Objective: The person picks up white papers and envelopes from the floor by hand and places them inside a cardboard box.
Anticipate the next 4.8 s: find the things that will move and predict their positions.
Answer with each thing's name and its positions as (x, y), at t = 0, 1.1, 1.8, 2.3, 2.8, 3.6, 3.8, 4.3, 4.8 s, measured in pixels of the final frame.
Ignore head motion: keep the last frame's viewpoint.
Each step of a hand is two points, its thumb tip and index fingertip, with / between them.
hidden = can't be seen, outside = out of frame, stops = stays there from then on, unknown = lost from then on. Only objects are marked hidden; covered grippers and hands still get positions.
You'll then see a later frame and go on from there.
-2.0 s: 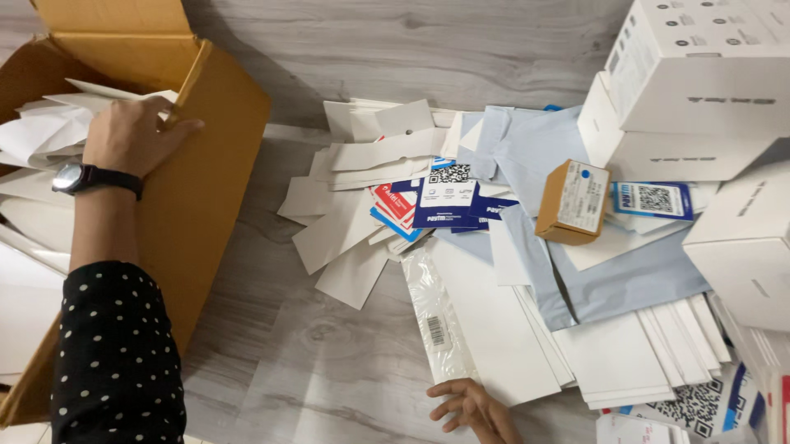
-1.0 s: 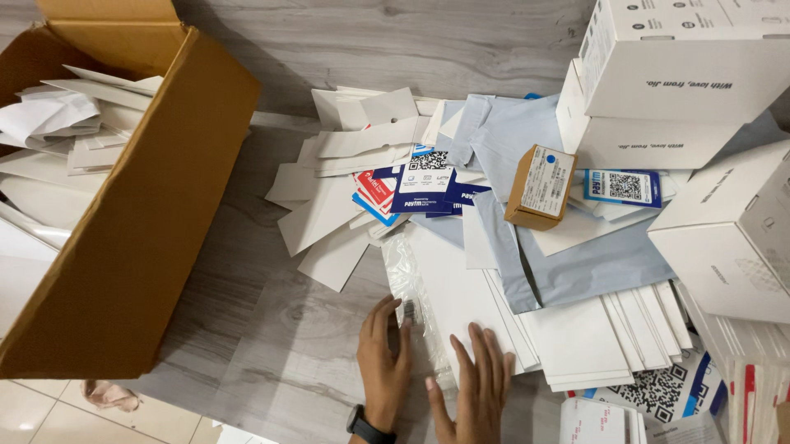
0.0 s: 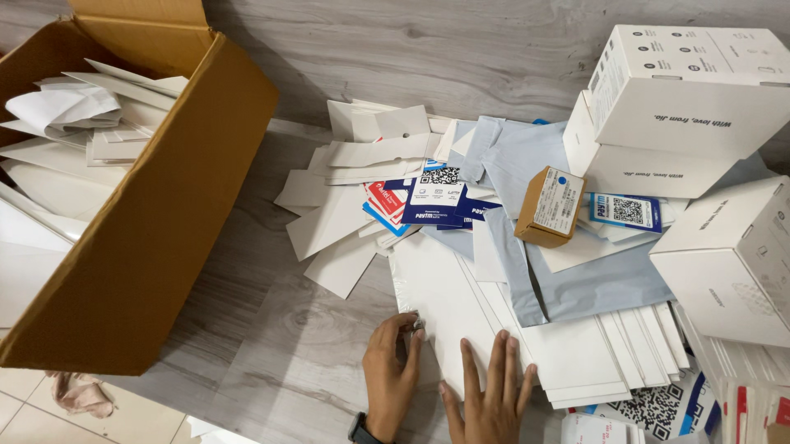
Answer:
stack of long white cards: (434, 323) (423, 324) (422, 324) (431, 325) (426, 328) (413, 330) (420, 341) (399, 325) (405, 328)
left hand: (418, 330)/(411, 318) (407, 324)/(410, 314) (396, 324)/(405, 323) (415, 330)/(415, 324) (417, 331)/(412, 324) (389, 324)/(397, 317) (405, 328)/(415, 327) (379, 318)/(388, 308) (389, 321)/(381, 316)
right hand: (444, 386)/(469, 341) (450, 389)/(451, 373) (474, 376)/(481, 356) (456, 382)/(458, 355) (451, 384)/(450, 364) (438, 388)/(450, 363) (434, 390)/(443, 369) (471, 382)/(484, 360) (475, 377)/(480, 345)

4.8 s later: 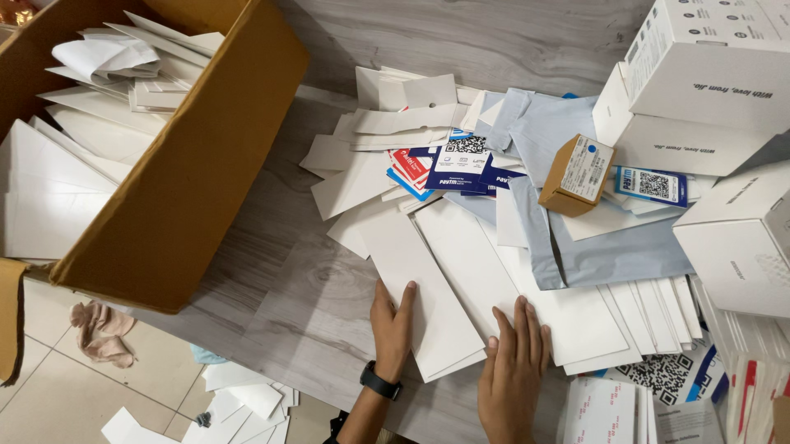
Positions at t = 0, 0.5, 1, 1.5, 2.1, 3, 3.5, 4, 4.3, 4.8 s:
stack of long white cards: (423, 296) (423, 300) (424, 299) (424, 298) (421, 300) (435, 315) (413, 302) stops
left hand: (410, 286)/(401, 282) (403, 291)/(399, 273) (416, 290)/(407, 276) (421, 291)/(409, 274) (414, 292)/(402, 270) (420, 306)/(419, 295) (401, 295)/(396, 285) (400, 295)/(393, 286) (400, 297)/(392, 288) (389, 283)/(392, 286)
right hand: (495, 338)/(501, 309) (528, 348)/(522, 304) (452, 345)/(488, 304) (460, 334)/(506, 298) (467, 337)/(510, 299) (503, 335)/(548, 298) (436, 355)/(491, 304) (446, 351)/(484, 303) (455, 385)/(469, 312) (481, 366)/(474, 318)

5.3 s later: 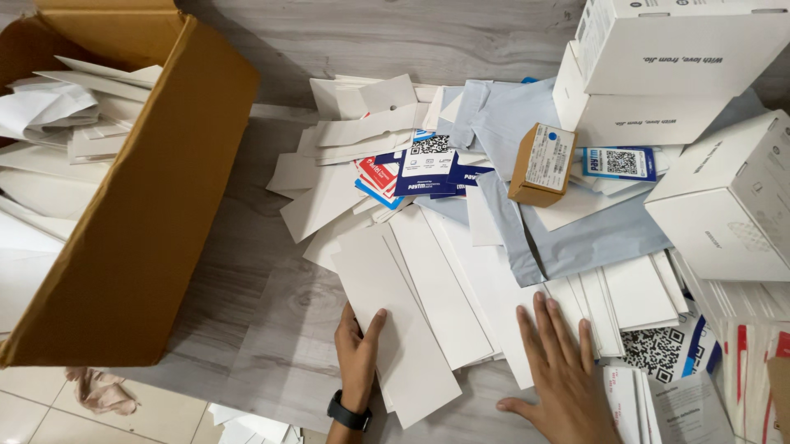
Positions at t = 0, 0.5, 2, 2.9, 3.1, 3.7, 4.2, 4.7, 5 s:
stack of long white cards: (397, 326) (401, 328) (396, 328) (379, 324) (371, 322) (368, 323) (382, 332) (414, 349) (420, 335)
left hand: (382, 313)/(369, 296) (385, 314)/(370, 295) (380, 311)/(371, 296) (355, 309)/(360, 300) (343, 309)/(350, 300) (340, 306)/(351, 298) (351, 305)/(351, 292) (386, 337)/(384, 317) (397, 348)/(396, 339)
right hand: (491, 402)/(524, 306) (489, 372)/(485, 312) (546, 375)/(515, 307) (434, 383)/(456, 314) (440, 381)/(450, 321) (462, 378)/(451, 333) (498, 361)/(488, 349) outside/(436, 366) (455, 404)/(483, 333)

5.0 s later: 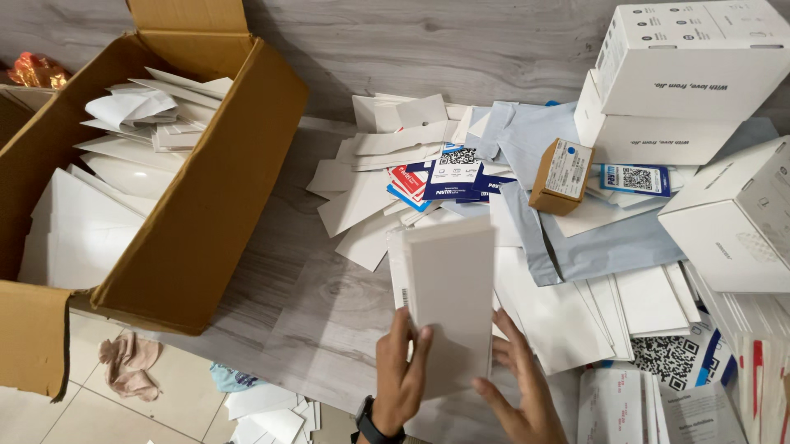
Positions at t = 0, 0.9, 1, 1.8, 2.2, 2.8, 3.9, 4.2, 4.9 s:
stack of long white cards: (449, 308) (470, 323) (468, 313) (297, 158) (155, 87) (190, 92) stops
clear plastic packet with barcode: (400, 274) (400, 274) (400, 274) (400, 274) (400, 274) (400, 274) (421, 287) (356, 287) (316, 305)
stack of long white cards: hidden hidden hidden (458, 277) (458, 277) (458, 277) (458, 277) (458, 277) (436, 279)
left hand: (426, 325)/(425, 319) (441, 349)/(435, 321) (445, 350)/(441, 329) (280, 218)/(302, 228) (173, 69)/(185, 85) (457, 291)/(427, 266) (414, 310)/(418, 315) (336, 306)/(334, 317) (439, 303)/(415, 279)
right hand: (477, 379)/(505, 318) (479, 360)/(481, 334) (481, 354)/(477, 336) (499, 334)/(469, 318) (502, 332)/(474, 319) (483, 333)/(504, 298) (460, 347)/(477, 308) (460, 347)/(474, 308) (458, 348)/(461, 322)

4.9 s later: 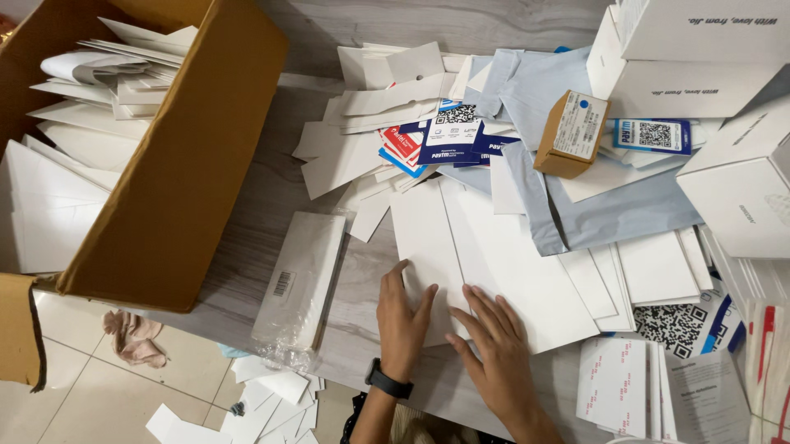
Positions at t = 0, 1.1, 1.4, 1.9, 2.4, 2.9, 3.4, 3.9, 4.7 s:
stack of long white cards: (428, 259) (408, 287) (379, 282) (424, 283) (446, 292) (433, 302) (424, 308) (475, 276) (485, 256)
left hand: (431, 285)/(405, 261) (397, 287)/(391, 281) (368, 287)/(362, 281) (418, 283)/(389, 260) (413, 281)/(390, 261) (416, 285)/(400, 268) (410, 290)/(396, 269) (458, 303)/(453, 274) (465, 331)/(457, 318)
right hand: (450, 335)/(454, 307) (469, 331)/(490, 293) (473, 329)/(487, 292) (488, 330)/(498, 299) (489, 323)/(520, 289) (465, 339)/(486, 304) (450, 350)/(463, 312) (498, 330)/(517, 300) (512, 322)/(513, 303)

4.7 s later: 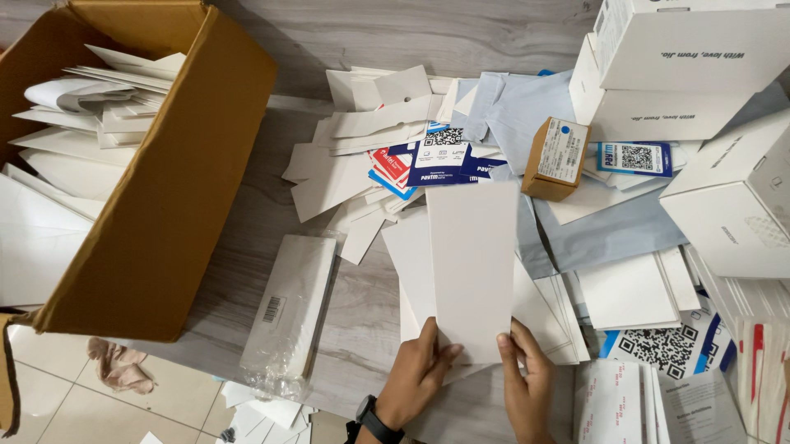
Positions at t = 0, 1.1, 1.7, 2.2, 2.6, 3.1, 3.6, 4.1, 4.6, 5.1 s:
stack of long white cards: (473, 271) (112, 59) stops
stack of long white cards: (410, 269) (410, 269) (424, 283) (421, 296) (400, 285) (418, 297) (434, 296) (450, 301) (449, 277) (267, 179)
left hand: (456, 346)/(447, 333) (356, 226)/(353, 207) (407, 288)/(382, 270) (410, 294)/(407, 293) (372, 290)/(377, 282) (402, 300)/(386, 272) (409, 316)/(404, 292) (428, 311)/(422, 291) (428, 336)/(434, 320) (259, 238)/(276, 240)
right hand: (501, 336)/(502, 316) (464, 335)/(468, 303) (438, 353)/(446, 314) (449, 350)/(450, 320) (459, 344)/(470, 310) (457, 351)/(454, 329) (456, 329)/(458, 316) (458, 329)/(460, 300) (464, 329)/(460, 310) (446, 334)/(425, 324)

